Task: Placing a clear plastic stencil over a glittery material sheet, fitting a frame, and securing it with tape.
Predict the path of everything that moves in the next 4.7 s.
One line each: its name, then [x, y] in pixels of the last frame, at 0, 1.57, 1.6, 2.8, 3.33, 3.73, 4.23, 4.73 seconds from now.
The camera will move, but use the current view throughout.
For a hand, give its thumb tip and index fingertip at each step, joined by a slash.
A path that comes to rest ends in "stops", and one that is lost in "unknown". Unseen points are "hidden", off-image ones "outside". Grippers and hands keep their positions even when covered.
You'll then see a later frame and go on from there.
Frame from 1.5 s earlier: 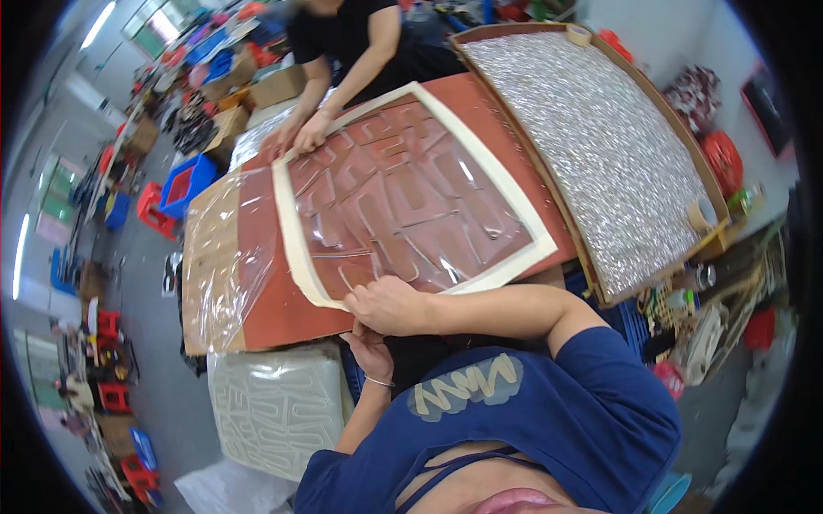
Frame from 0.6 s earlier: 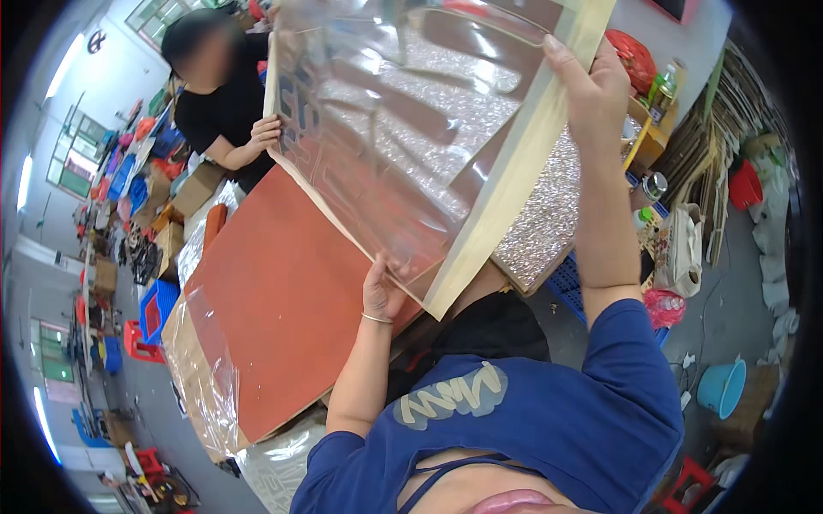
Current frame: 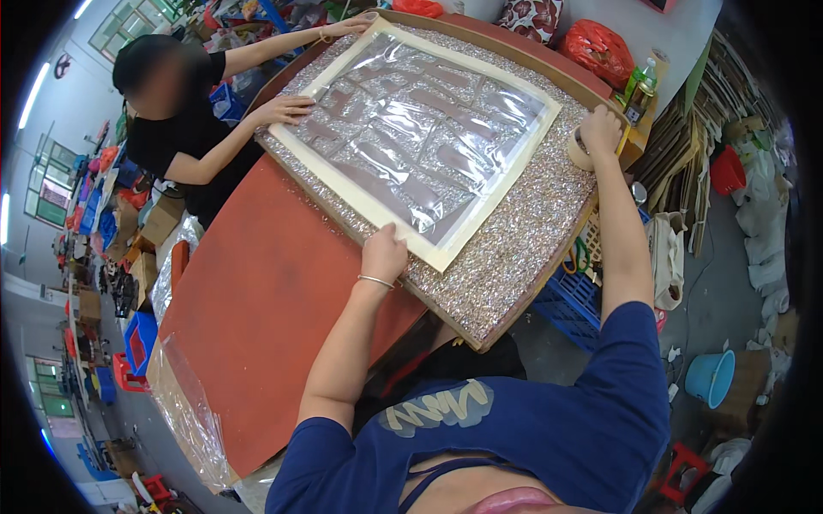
roll of beige masking tape: [583, 150] [494, 135] [493, 132] [435, 64] [401, 86] [414, 121] [378, 102] [348, 124]
left hand: [399, 241]/[390, 220] [453, 250]/[422, 199] [452, 251]/[422, 200] [454, 256]/[427, 199] [456, 257]/[428, 201] unknown
right hand: [585, 112]/[597, 112] [496, 132]/[507, 102] [482, 139]/[491, 106] [422, 75]/[435, 54] [399, 101]/[404, 75] [412, 135]/[404, 102] [380, 119]/[372, 88] [349, 145]/[340, 114]

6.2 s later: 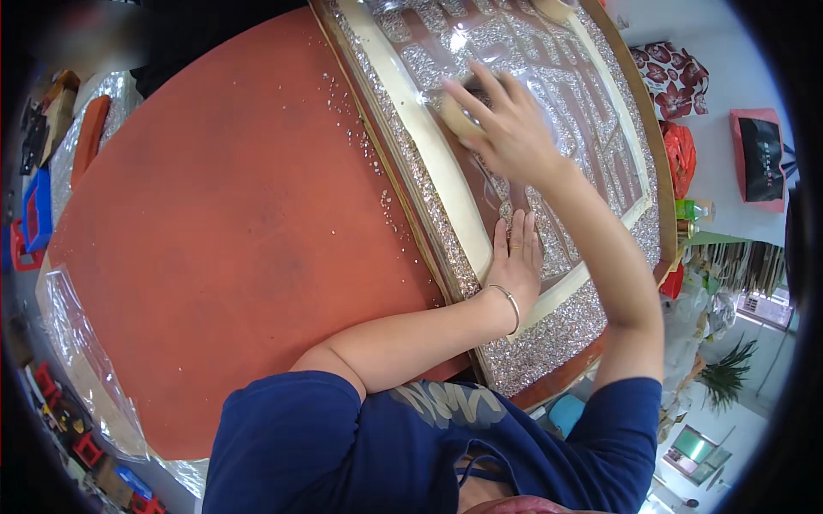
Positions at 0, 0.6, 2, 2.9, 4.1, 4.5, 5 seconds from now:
roll of beige masking tape: [468, 105] [573, 239] [555, 262] [532, 154] [632, 189] [640, 201] [617, 165]
left hand: [529, 270]/[533, 233] [512, 301]/[521, 229] [483, 211]/[493, 172] [481, 194]/[498, 152] [507, 271]/[526, 226] [513, 296]/[535, 277] [512, 300]/[531, 276]
right hand: [478, 133]/[458, 85] [565, 253]/[581, 211] [546, 276]/[561, 235] [502, 189]/[521, 141] [614, 185]/[638, 171] [619, 202]/[629, 189] [601, 164]/[622, 150]

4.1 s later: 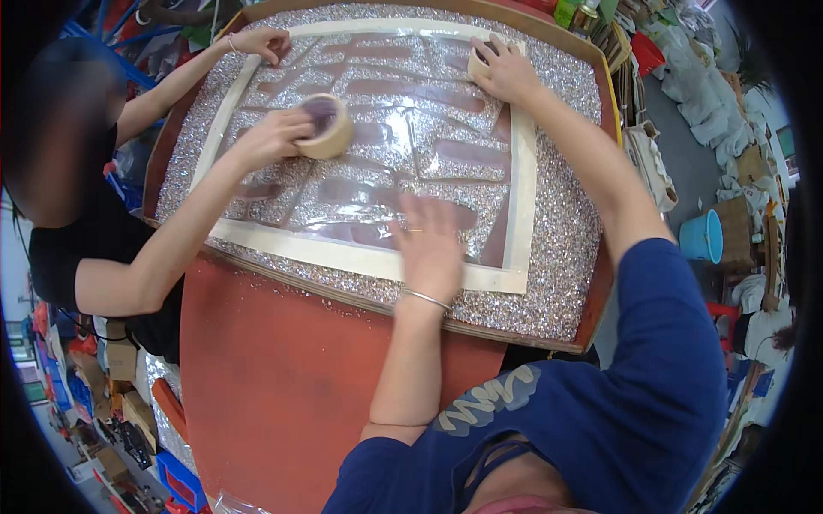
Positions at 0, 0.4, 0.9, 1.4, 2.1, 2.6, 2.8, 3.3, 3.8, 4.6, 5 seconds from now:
roll of beige masking tape: [485, 63] [499, 62] [451, 67] [383, 73] [413, 46] [378, 40] [441, 45] [353, 61] [349, 63] [322, 140] [323, 123]
left hand: [463, 250]/[437, 208] [485, 262]/[488, 228] [490, 265]/[487, 230] [490, 269]/[487, 230] [492, 271]/[486, 225] [498, 276]/[494, 232] [499, 275]/[493, 227] [507, 269]/[498, 227] [507, 271]/[498, 230] [507, 269]/[497, 226] [515, 267]/[500, 222]
right hand: [471, 81]/[470, 46] [489, 85]/[480, 68] [441, 84]/[438, 53] [379, 77]/[371, 49] [394, 54]/[406, 26] [356, 55]/[361, 29] [418, 53]/[426, 28] [347, 71]/[350, 51] [342, 83]/[339, 58] [334, 156]/[306, 122] [332, 148]/[308, 112]

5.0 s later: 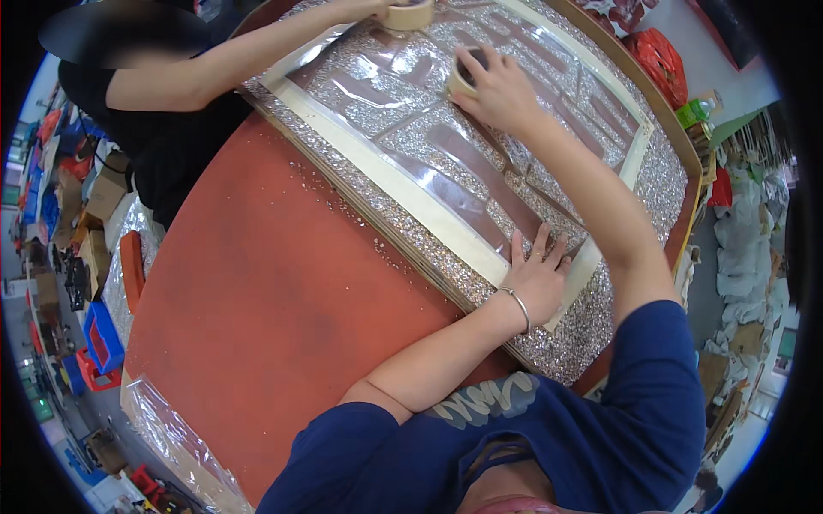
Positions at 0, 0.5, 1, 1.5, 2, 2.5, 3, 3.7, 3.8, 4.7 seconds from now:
roll of beige masking tape: [471, 73] [392, 121] [574, 118] [616, 139] [613, 139] [615, 138] [626, 144] [553, 63] [593, 95] [575, 136]
left hand: [555, 303]/[564, 257] [557, 300]/[566, 257] [557, 303]/[570, 256] [535, 253]/[503, 183] unknown
right hand: [462, 100]/[464, 54] [394, 146]/[372, 94] [561, 130]/[572, 92] [607, 146]/[622, 113] [605, 145]/[621, 112] [606, 144]/[623, 112] [605, 148]/[619, 130] [540, 73]/[567, 54] [579, 98]/[603, 82] [569, 144]/[580, 109]

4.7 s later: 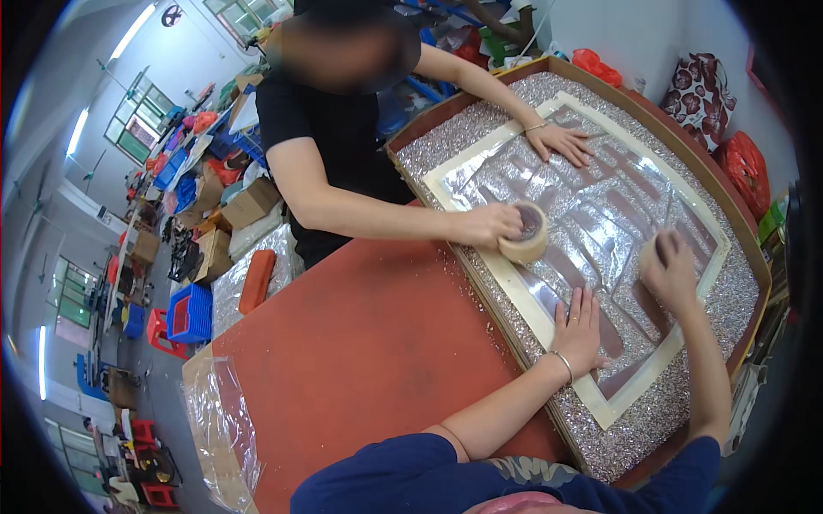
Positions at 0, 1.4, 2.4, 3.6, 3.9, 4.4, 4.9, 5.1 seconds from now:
roll of beige masking tape: [658, 258] [625, 322] [643, 313] [590, 215] [665, 216] [607, 168] [694, 247] [651, 282]
left hand: [604, 364]/[590, 299] [597, 365]/[590, 297] [578, 336]/[588, 299] [613, 401]/[624, 369] [616, 411]/[625, 371] unknown
right hand: [653, 266]/[664, 232] [624, 328]/[634, 284] [621, 341]/[636, 297] [574, 231]/[583, 198] [647, 218]/[660, 202] [584, 173]/[598, 150] [682, 249]/[703, 220] [641, 283]/[652, 251]

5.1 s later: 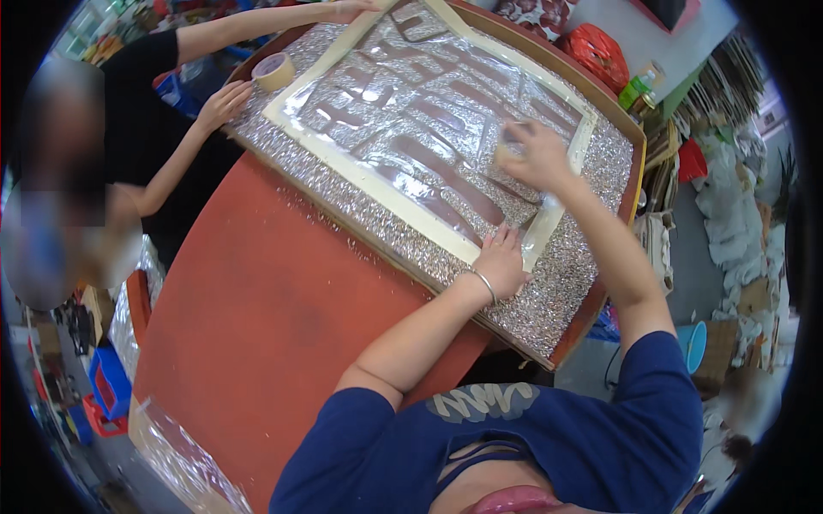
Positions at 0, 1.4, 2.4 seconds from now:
clear plastic stencil sheet with cream taped border: [431, 128] [460, 60] [419, 22]
roll of beige masking tape: [512, 149] [416, 291] [416, 291]
left hand: [527, 277]/[514, 237] [515, 245]/[501, 205] [628, 24]/[601, 3]
right hand: [503, 158]/[507, 127] [668, 66]/[664, 61] [656, 73]/[652, 57]

